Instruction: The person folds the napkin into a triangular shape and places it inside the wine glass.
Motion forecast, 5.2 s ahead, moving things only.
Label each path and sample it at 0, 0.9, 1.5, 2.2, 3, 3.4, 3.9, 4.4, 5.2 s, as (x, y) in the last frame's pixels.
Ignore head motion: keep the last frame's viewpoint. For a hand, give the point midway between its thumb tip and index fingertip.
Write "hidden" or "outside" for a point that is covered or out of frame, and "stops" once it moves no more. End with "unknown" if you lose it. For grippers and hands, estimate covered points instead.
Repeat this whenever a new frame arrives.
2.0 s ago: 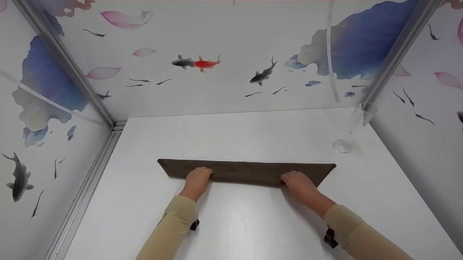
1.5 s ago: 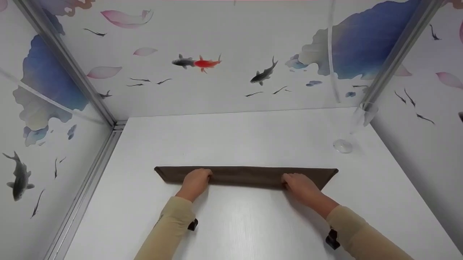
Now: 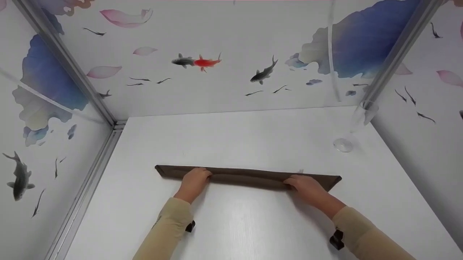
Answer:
left hand: (214, 177) (213, 174) (212, 178) (215, 175) (216, 172) (222, 171) (234, 173) (239, 171) (251, 171)
right hand: (292, 185) (291, 183) (293, 187) (291, 179) (289, 172) (290, 171) (295, 168) (273, 171) (257, 171)

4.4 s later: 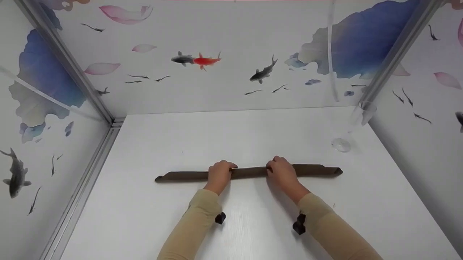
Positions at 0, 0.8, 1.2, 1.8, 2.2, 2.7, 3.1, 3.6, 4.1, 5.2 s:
brown cloth napkin: (249, 173) (249, 173) (248, 173) (248, 174) (249, 175) (247, 161) (248, 149) (250, 136) (254, 125) (252, 127)
left hand: (237, 170) (250, 170) (249, 170) (250, 173) (250, 174) (248, 159) (250, 147) (251, 134) (254, 127) (258, 120)
right hand: (271, 170) (255, 170) (255, 171) (256, 172) (256, 175) (254, 161) (255, 149) (256, 136) (262, 125) (267, 115)

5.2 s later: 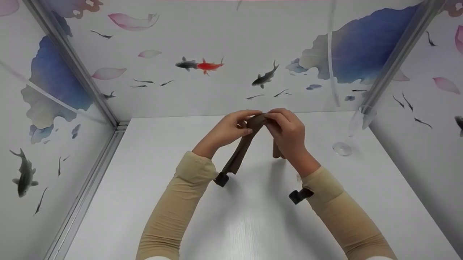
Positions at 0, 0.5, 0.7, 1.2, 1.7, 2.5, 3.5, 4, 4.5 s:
brown cloth napkin: (253, 130) (255, 142) (255, 144) (254, 149) (254, 139) (247, 142) (243, 141) (241, 139) (234, 134)
left hand: (260, 123) (264, 124) (266, 124) (267, 119) (260, 110) (253, 105) (242, 103) (239, 101) (236, 103)
right hand: (269, 118) (269, 121) (269, 121) (272, 120) (255, 132) (244, 150) (243, 169) (243, 182) (251, 162)

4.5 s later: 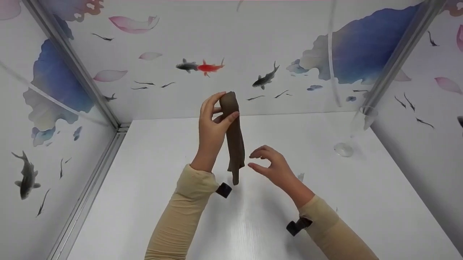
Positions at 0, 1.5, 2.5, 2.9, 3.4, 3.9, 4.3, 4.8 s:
brown cloth napkin: (234, 135) (257, 144) (257, 130) (251, 127) (246, 124) (229, 124) (214, 123) (206, 127)
left hand: (236, 104) (253, 159) (250, 146) (247, 143) (244, 141) (228, 142) (215, 141) (209, 145)
right hand: (251, 164) (271, 129) (257, 138) (249, 146) (256, 147) (300, 144) (341, 131) (362, 123)

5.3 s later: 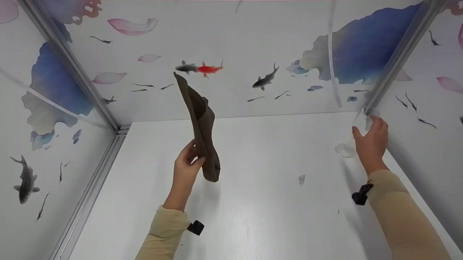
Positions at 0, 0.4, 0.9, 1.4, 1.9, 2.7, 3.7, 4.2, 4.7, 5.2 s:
brown cloth napkin: (203, 129) (205, 129) (213, 124) (219, 116) (222, 117) (219, 100) (242, 93) (245, 94) (245, 95) (247, 102)
clear wine glass: (359, 130) (353, 130) (346, 135) (321, 144) (294, 156) (255, 167) (251, 167) stops
left hand: (205, 148) (208, 148) (214, 143) (221, 137) (226, 135) (228, 121) (246, 115) (247, 116) (248, 117) (250, 121)
right hand: (365, 122) (363, 122) (354, 124) (333, 130) (305, 140) (263, 150) (256, 152) (255, 150) (252, 145) (252, 149)

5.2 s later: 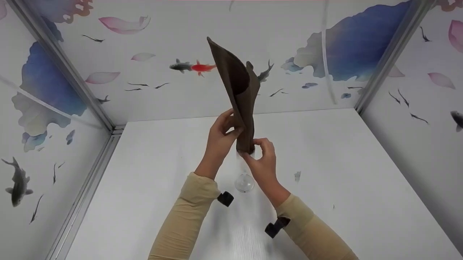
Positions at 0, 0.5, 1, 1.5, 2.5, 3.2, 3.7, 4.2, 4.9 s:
brown cloth napkin: (242, 100) (241, 102) (241, 102) (240, 103) (234, 111) (234, 112) (233, 116) stops
left hand: (245, 119) (244, 119) (244, 119) (240, 116) (242, 127) (241, 126) (240, 131) (238, 127) (239, 131)

